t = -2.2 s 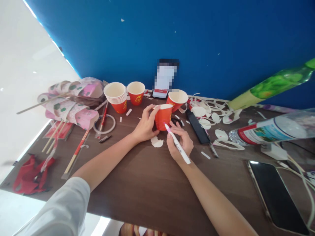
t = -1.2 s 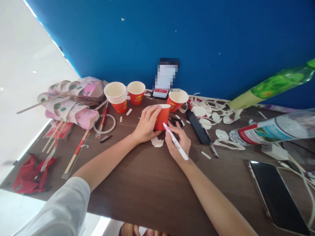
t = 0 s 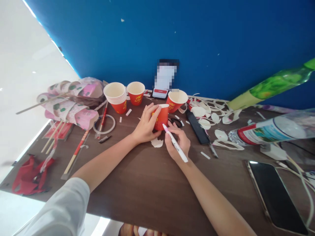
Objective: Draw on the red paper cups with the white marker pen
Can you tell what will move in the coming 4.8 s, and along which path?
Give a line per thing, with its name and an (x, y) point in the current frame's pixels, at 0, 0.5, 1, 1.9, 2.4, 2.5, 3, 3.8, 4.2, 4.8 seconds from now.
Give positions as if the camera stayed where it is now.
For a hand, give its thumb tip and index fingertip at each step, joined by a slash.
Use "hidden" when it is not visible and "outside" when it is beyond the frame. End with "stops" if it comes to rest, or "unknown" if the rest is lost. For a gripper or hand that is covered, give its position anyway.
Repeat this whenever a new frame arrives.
right hand: (166, 133)/(166, 130) (164, 133)/(164, 129) (165, 132)/(166, 127) (169, 132)/(170, 126) (173, 132)/(174, 126) (169, 133)/(171, 127) (167, 132)/(167, 127) (171, 131)/(171, 127) (166, 133)/(165, 130) (166, 131)/(165, 127)

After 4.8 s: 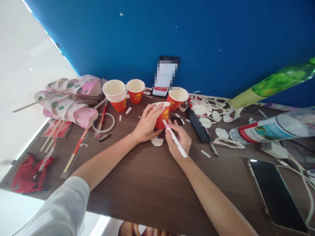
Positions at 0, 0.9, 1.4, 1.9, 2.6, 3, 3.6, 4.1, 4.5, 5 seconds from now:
white marker pen with pink tip: (175, 138) (181, 142) (174, 142) (174, 140) (178, 140) (179, 139) (175, 142) stops
left hand: (163, 125)/(165, 107) (161, 125)/(161, 104) (162, 126)/(164, 106) (164, 126)/(165, 106) (160, 126)/(166, 107) (160, 125)/(159, 103) (163, 126)/(163, 105) stops
right hand: (166, 129)/(165, 125) (176, 134)/(176, 124) (165, 132)/(164, 129) (165, 131)/(165, 127) (168, 130)/(170, 125) (171, 129)/(173, 123) (165, 132)/(164, 128) (165, 131)/(165, 126) stops

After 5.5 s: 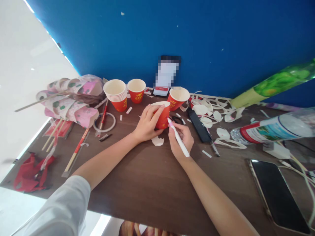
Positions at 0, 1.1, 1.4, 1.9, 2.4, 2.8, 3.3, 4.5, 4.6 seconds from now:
right hand: (169, 128)/(172, 123) (166, 133)/(166, 130) (165, 133)/(164, 129) (165, 131)/(164, 128) (168, 131)/(168, 126) (168, 130)/(168, 126) (170, 129)/(171, 124) (173, 126)/(174, 122) (174, 126)/(176, 122)

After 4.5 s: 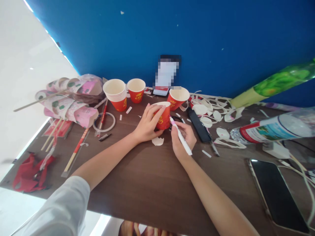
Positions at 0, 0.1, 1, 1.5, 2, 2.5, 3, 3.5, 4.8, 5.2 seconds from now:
left hand: (162, 126)/(166, 106) (161, 126)/(166, 106) (161, 124)/(159, 100) (164, 125)/(161, 102) (164, 126)/(163, 103) stops
right hand: (172, 125)/(174, 121) (173, 126)/(175, 122) (170, 129)/(173, 123) (167, 132)/(166, 128) (167, 130)/(166, 125) (168, 130)/(169, 125) (167, 130)/(167, 125) (170, 127)/(171, 122) (168, 129)/(166, 126) (170, 128)/(168, 123)

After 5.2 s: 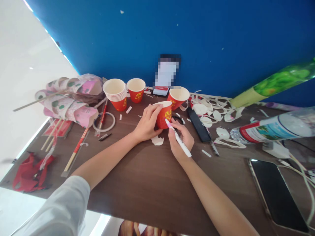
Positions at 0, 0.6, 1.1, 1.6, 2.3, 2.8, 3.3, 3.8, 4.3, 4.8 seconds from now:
white marker pen with pink tip: (178, 138) (184, 140) (177, 140) (177, 138) (181, 133) (187, 132) (189, 139) (188, 138) (189, 136) (194, 136)
left hand: (162, 125)/(164, 105) (161, 125)/(164, 104) (164, 125)/(165, 105) (164, 125)/(165, 106) (167, 127)/(162, 103) (167, 127)/(152, 100) (163, 126)/(162, 103) stops
right hand: (170, 128)/(168, 123) (181, 132)/(175, 124) (166, 131)/(167, 128) (168, 129)/(168, 126) (164, 128)/(174, 118) (172, 124)/(180, 118) (175, 125)/(177, 124) (174, 126)/(175, 125) (176, 124)/(178, 122) (182, 123)/(183, 123)

